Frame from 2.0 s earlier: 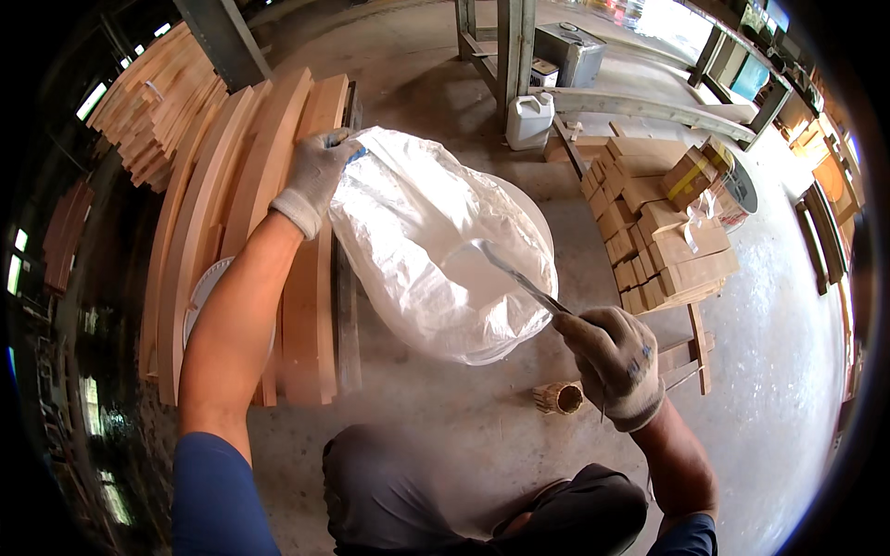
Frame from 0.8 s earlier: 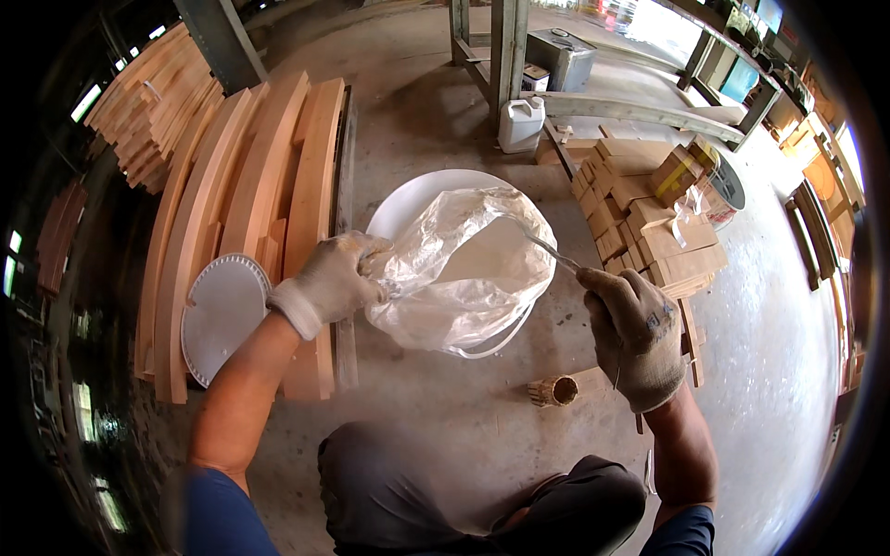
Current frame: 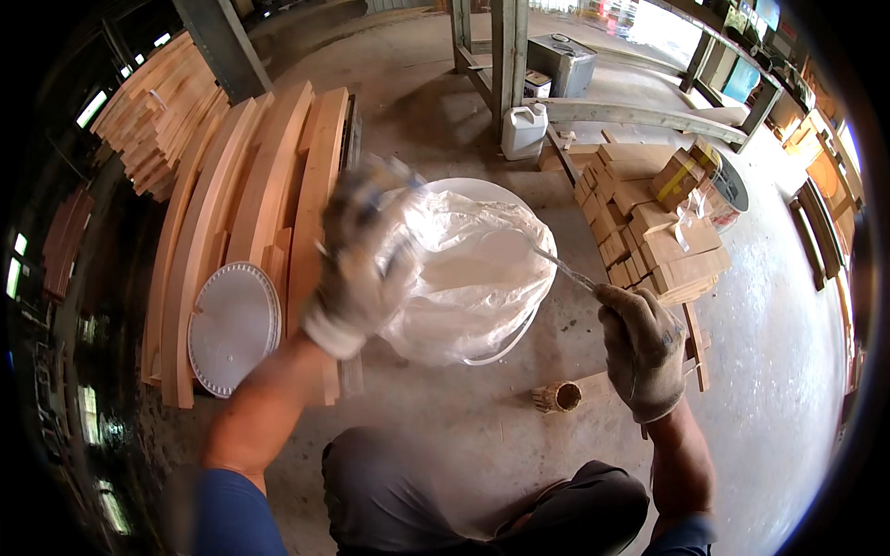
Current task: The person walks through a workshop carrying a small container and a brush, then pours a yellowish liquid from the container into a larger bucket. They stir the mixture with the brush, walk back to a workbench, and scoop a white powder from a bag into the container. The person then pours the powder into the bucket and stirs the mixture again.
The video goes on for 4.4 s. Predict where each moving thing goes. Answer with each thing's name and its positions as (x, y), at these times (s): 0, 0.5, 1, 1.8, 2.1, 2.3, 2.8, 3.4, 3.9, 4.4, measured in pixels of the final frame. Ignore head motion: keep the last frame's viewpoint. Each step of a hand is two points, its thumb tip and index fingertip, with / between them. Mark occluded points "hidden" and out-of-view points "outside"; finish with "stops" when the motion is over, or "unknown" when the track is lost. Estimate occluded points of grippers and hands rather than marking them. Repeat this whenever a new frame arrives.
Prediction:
long-handled metal ladle: (565, 268) (557, 242) (591, 247) (564, 272) (556, 289) (566, 279) (513, 288) (491, 279) (518, 282) (532, 294)
small crusty brown cup: (558, 398) (558, 398) (558, 398) (558, 398) (558, 398) (566, 393) (540, 442) (357, 368) (349, 300) (415, 323)
left hand: (417, 237)/(414, 184) (460, 392)/(476, 350) (478, 382)/(496, 360) (523, 460)/(526, 428) (536, 410)/(523, 373) (561, 415)/(555, 373) (521, 458)/(536, 419) (422, 406)/(412, 330) (397, 328)/(385, 267) (438, 357)/(447, 294)
right hand: (611, 314)/(605, 296) (591, 274)/(588, 259) (674, 278)/(661, 262) (629, 296)/(619, 282) (595, 310)/(594, 296) (616, 310)/(613, 294) (541, 316)/(532, 301) (504, 288)/(504, 280) (545, 260)/(539, 271) (580, 283)/(566, 290)

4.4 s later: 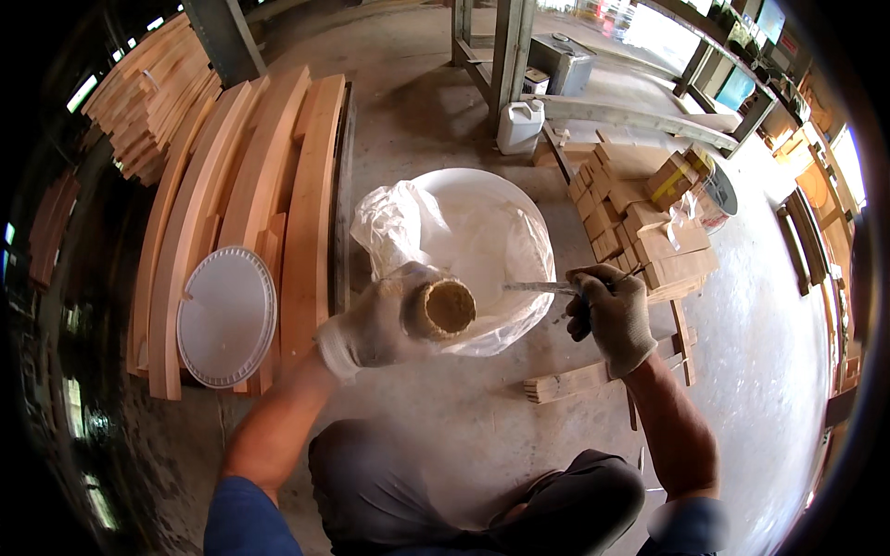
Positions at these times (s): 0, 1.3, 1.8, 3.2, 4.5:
long-handled metal ladle: (535, 286) (588, 234) (612, 207) (600, 205) (554, 261)
small crusty brown cup: (441, 309) (425, 236) (456, 242) (463, 241) (451, 248)
left hand: (444, 346)/(454, 284) (425, 258)/(409, 208) (453, 267)/(440, 225) (486, 274)/(468, 232) (476, 275)/(453, 228)
right hand: (583, 276)/(567, 283) (694, 231)/(666, 230) (737, 205)/(703, 206) (722, 289)/(705, 260) (592, 435)/(589, 388)

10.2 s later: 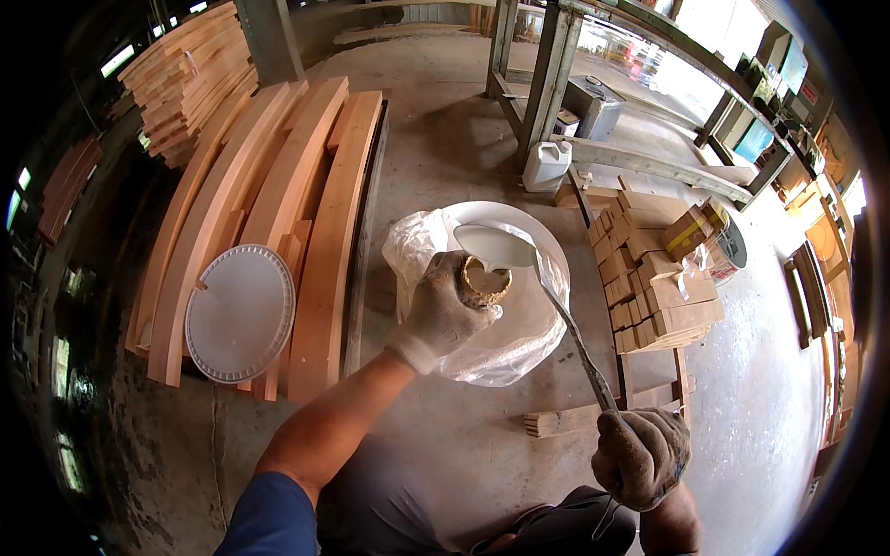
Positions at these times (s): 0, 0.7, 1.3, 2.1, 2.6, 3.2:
small crusty brown cup: (483, 281) (483, 281) (482, 280) (483, 281) (481, 278) (503, 303)
left hand: (495, 305)/(478, 266) (496, 306)/(478, 267) (496, 306)/(478, 267) (494, 305)/(478, 265) (493, 302)/(478, 263) (508, 322)/(503, 265)
right hand: (610, 433)/(609, 408) (612, 431)/(610, 408) (610, 434)/(609, 410) (608, 435)/(606, 411) (622, 426)/(623, 405) (616, 338)/(609, 328)

